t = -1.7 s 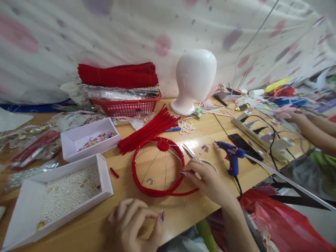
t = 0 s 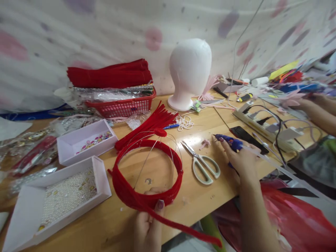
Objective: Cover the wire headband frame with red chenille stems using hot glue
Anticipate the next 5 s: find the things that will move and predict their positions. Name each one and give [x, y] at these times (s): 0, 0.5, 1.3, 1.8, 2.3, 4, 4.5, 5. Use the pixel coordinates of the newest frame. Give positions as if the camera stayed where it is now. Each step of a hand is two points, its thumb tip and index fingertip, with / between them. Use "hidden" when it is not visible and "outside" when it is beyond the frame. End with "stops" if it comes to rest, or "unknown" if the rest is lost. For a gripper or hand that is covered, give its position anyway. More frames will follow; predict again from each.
red chenille-covered wire headband frame: [148, 174] [158, 174] [158, 174] [158, 174] [158, 175] hidden [156, 173] [156, 173]
blue hot glue gun: [234, 146] [241, 205] [222, 212] [219, 210] [217, 208] [232, 146] stops
left hand: [165, 196]/[164, 204] [165, 197]/[169, 198] [170, 197]/[173, 203] stops
right hand: [221, 139]/[222, 143] [248, 230]/[223, 201] [213, 213]/[217, 217] [215, 205]/[220, 214] [222, 226]/[211, 211] [241, 170]/[250, 183] unknown

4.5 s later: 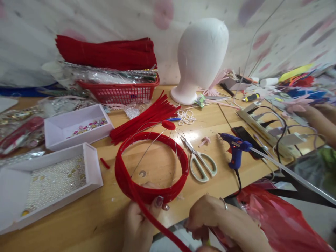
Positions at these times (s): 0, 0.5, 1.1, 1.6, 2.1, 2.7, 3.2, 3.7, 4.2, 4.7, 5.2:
red chenille-covered wire headband frame: [152, 167] [152, 167] [152, 167] [151, 166] [150, 167] [149, 165] [148, 155] stops
left hand: [166, 193]/[163, 199] [167, 195]/[164, 205] [157, 193]/[157, 194] [149, 193]/[151, 203] [148, 190]/[147, 202] [145, 189]/[143, 195] [157, 177]/[160, 171] [158, 176]/[157, 176] [155, 176]/[156, 173] stops

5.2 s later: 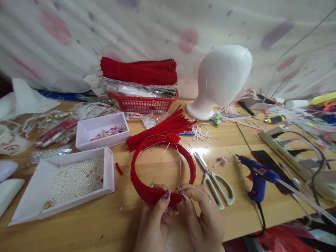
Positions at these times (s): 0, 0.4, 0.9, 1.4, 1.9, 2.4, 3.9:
red chenille-covered wire headband frame: [163, 169] [163, 170] [163, 170] [161, 171] [163, 174] [167, 176] [166, 175]
left hand: [168, 191]/[167, 191] [168, 192]/[165, 189] [171, 195]/[167, 190] [164, 193]/[165, 189] [168, 194]/[172, 198] [172, 196]/[172, 199] [174, 194]/[169, 188]
right hand: [186, 195]/[180, 196] [188, 194]/[183, 196] [185, 196]/[182, 199] [186, 198]/[182, 206] [188, 197]/[185, 201] [192, 197]/[188, 202] [210, 204]/[198, 197]

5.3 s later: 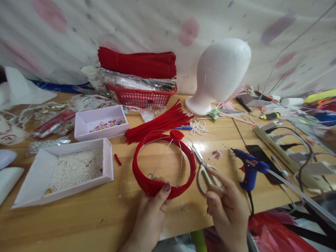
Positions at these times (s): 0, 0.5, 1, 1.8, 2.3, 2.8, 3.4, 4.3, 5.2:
left hand: [170, 182]/[165, 178] [169, 183]/[163, 178] [169, 182]/[165, 177] [171, 183]/[166, 178] [172, 187]/[165, 183] [188, 177]/[190, 171] [179, 175]/[175, 171] [188, 183]/[186, 179] [171, 175]/[167, 173]
right hand: [207, 186]/[206, 169] [182, 186]/[177, 181] [220, 177]/[208, 189] [213, 190]/[213, 178] [185, 189]/[179, 191] [197, 181]/[194, 179] [200, 183]/[198, 181] [234, 185]/[233, 195] [251, 214]/[248, 228]

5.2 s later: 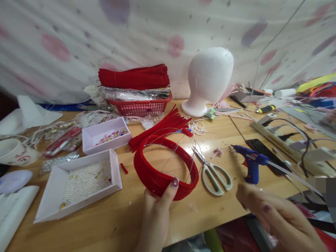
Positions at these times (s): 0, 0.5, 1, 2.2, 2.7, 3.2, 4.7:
left hand: [175, 177]/[172, 175] [170, 177]/[164, 170] [194, 189]/[187, 188] [167, 182]/[160, 179] unknown
right hand: [254, 204]/[254, 219] [226, 180]/[233, 166] [181, 183]/[178, 180] [257, 153]/[245, 189] [216, 165]/[228, 149] [247, 156]/[240, 175] [253, 166]/[261, 170]

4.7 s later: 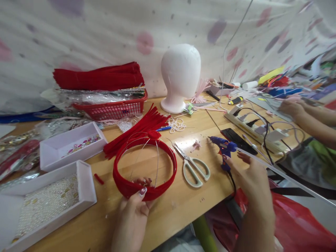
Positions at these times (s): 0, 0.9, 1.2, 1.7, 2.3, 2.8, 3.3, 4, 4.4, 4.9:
blue hot glue gun: [225, 148] [235, 184] [203, 205] [191, 205] [189, 203] [188, 204] [185, 202] [224, 151] [216, 153] [216, 153]
right hand: [226, 154]/[234, 156] [223, 184]/[215, 186] [200, 222]/[196, 208] [185, 218]/[188, 205] [184, 216]/[188, 207] [185, 215]/[188, 206] [185, 217]/[186, 203] [215, 148]/[216, 157] unknown

